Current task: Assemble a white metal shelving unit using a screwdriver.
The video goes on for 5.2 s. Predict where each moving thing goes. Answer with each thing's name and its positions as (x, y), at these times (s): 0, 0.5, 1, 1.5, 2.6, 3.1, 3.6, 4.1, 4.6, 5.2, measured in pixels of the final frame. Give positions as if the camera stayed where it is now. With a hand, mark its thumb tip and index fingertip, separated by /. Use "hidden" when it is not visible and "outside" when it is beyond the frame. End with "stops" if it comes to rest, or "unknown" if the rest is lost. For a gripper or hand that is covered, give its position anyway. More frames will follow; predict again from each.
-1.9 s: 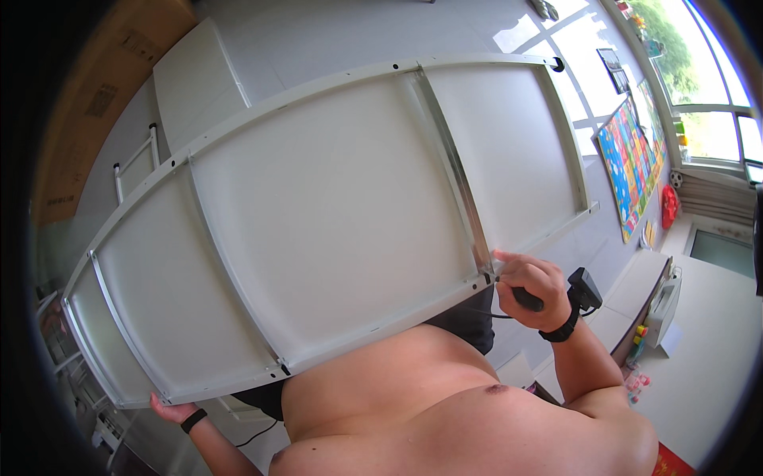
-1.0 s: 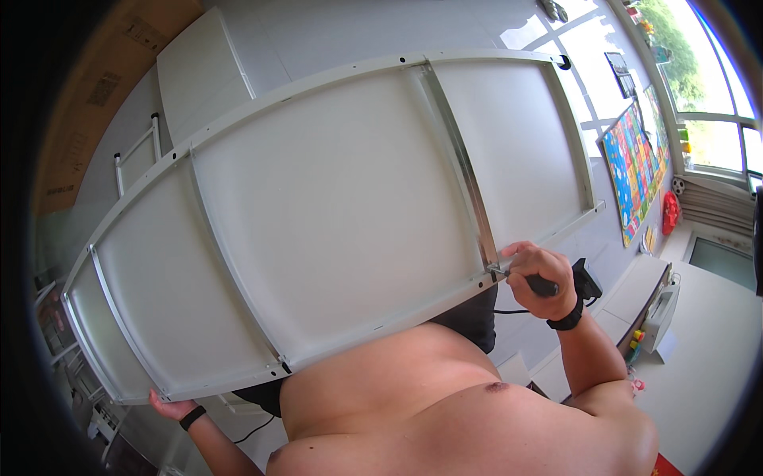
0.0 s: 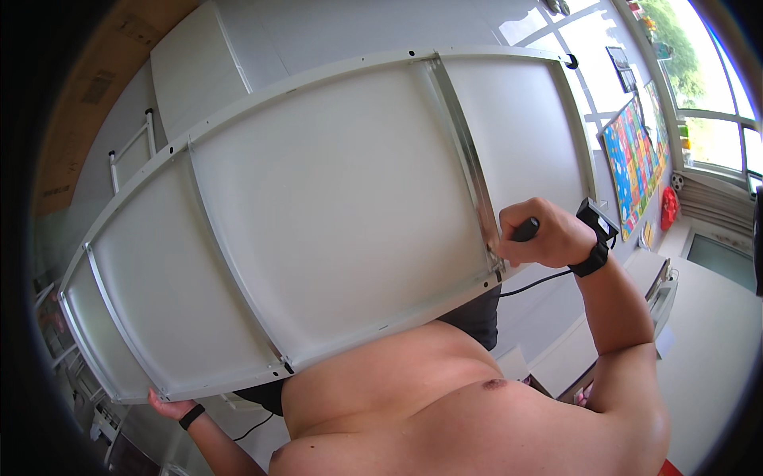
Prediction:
white metal shelf side panel: (294, 221) (294, 221) (288, 215) (322, 216) (323, 217) (331, 206) (340, 205) (338, 208) (339, 212) (340, 219)
black-handled screwdriver: (520, 234) (518, 234) (558, 223) (559, 111) (642, 196) hidden (558, 23) (479, 34) (477, 35) (470, 44)
left hand: (149, 385)/(150, 368) (148, 384)/(149, 367) (149, 382)/(151, 364) (152, 376)/(154, 356) (151, 376)/(153, 358) (155, 373)/(157, 360) (158, 371)/(159, 354) (158, 376)/(158, 361) (159, 380)/(160, 363) (159, 384)/(159, 366)
right hand: (504, 245)/(516, 248) (501, 245)/(514, 247) (541, 224)/(545, 227) (528, 100)/(531, 91) (670, 187)/(654, 172) unknown

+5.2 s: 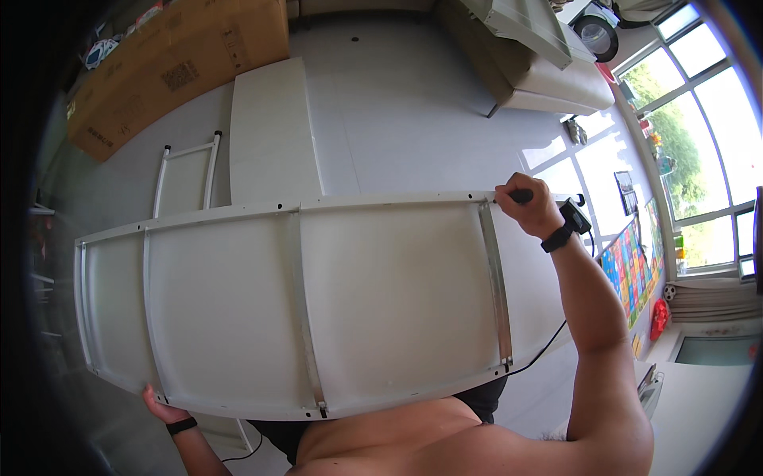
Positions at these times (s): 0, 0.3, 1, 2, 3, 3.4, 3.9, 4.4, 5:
white metal shelf side panel: (367, 306) (366, 308) (368, 309) (363, 310) (364, 301) (386, 294) (391, 301) (391, 302) (394, 306)
black-handled screwdriver: (515, 196) (518, 189) (514, 196) (510, 208) (520, 173) (359, 182) (333, 180) (334, 184) (325, 188)
right hand: (500, 192)/(507, 193) (503, 184)/(509, 191) (498, 190)/(505, 193) (494, 199)/(501, 202) (521, 156)/(520, 169) (325, 188)/(340, 185) (313, 183)/(331, 188) (310, 190)/(329, 190) (305, 196)/(325, 196)

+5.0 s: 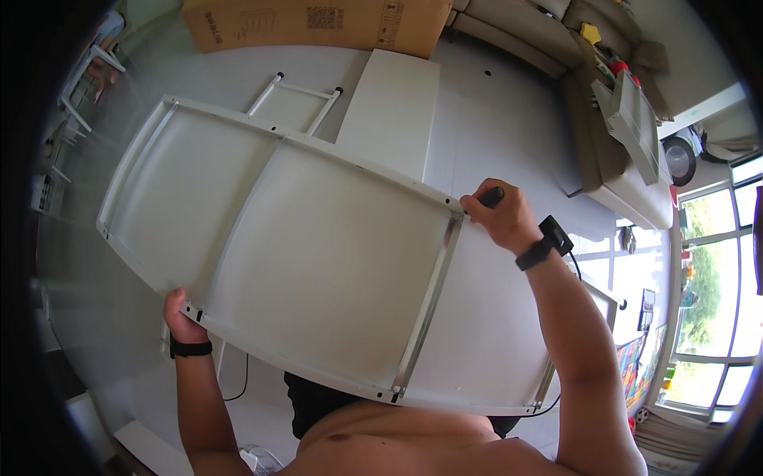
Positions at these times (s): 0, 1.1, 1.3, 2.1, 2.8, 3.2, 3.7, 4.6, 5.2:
white metal shelf side panel: (467, 322) (473, 320) (470, 322) (455, 297) (482, 310) (476, 310) (477, 310) (475, 310) (460, 313)
black-handled screwdriver: (485, 200) (480, 235) (488, 228) (623, 278) (425, 165) (422, 173) (426, 172) (415, 186) (414, 185)
left hand: (176, 286)/(190, 273) (180, 289)/(194, 272) (179, 290)/(194, 271) (283, 334)/(292, 315) (305, 369)/(314, 340) (207, 340)/(219, 314) (215, 342)/(221, 313) (230, 346)/(227, 325) (221, 350)/(220, 311)
right hand: (467, 197)/(479, 206) (466, 220)/(474, 223) (475, 211)/(484, 214) (610, 262)/(592, 263) (410, 164)/(420, 174) (402, 172)/(413, 181) (406, 170)/(417, 178) (396, 190)/(407, 190) (426, 159)/(433, 165)

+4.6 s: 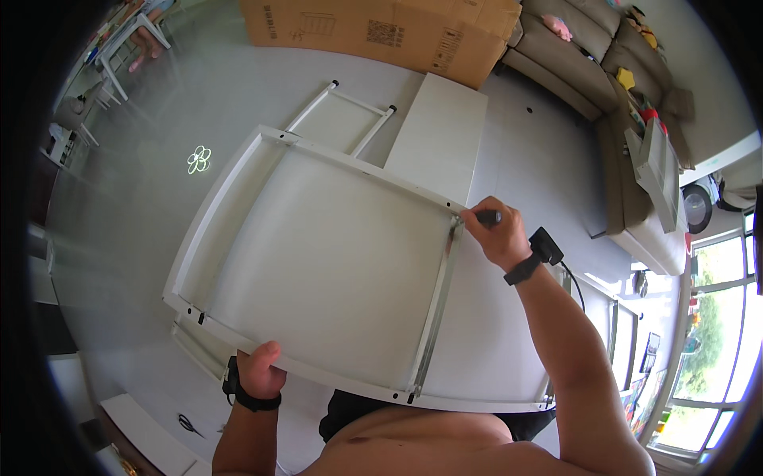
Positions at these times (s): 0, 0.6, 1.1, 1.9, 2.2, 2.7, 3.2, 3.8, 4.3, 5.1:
white metal shelf side panel: (520, 331) (512, 331) (527, 345) (534, 343) (534, 340) (529, 339) (529, 340) (517, 342) (530, 345) (568, 358)
black-handled screwdriver: (482, 218) (483, 217) (473, 190) (426, 152) (419, 154) (411, 156) (407, 156) (396, 189) (431, 161) (516, 333)
left hand: (278, 343)/(278, 322) (273, 346)/(276, 306) (327, 362)/(329, 328) (390, 378)/(395, 364) (394, 378)/(398, 373) (394, 380)/(397, 377) (395, 382)/(397, 383) (395, 378)/(398, 380) (394, 377)/(397, 370) (373, 369)/(372, 337)
right hand: (465, 219)/(474, 220) (498, 197)/(502, 202) (448, 190)/(454, 184) (408, 150)/(418, 159) (400, 153)/(412, 162) (393, 156)/(407, 165) (390, 158)/(404, 167) (380, 181)/(393, 181) (417, 146)/(429, 154) (510, 335)/(517, 341)

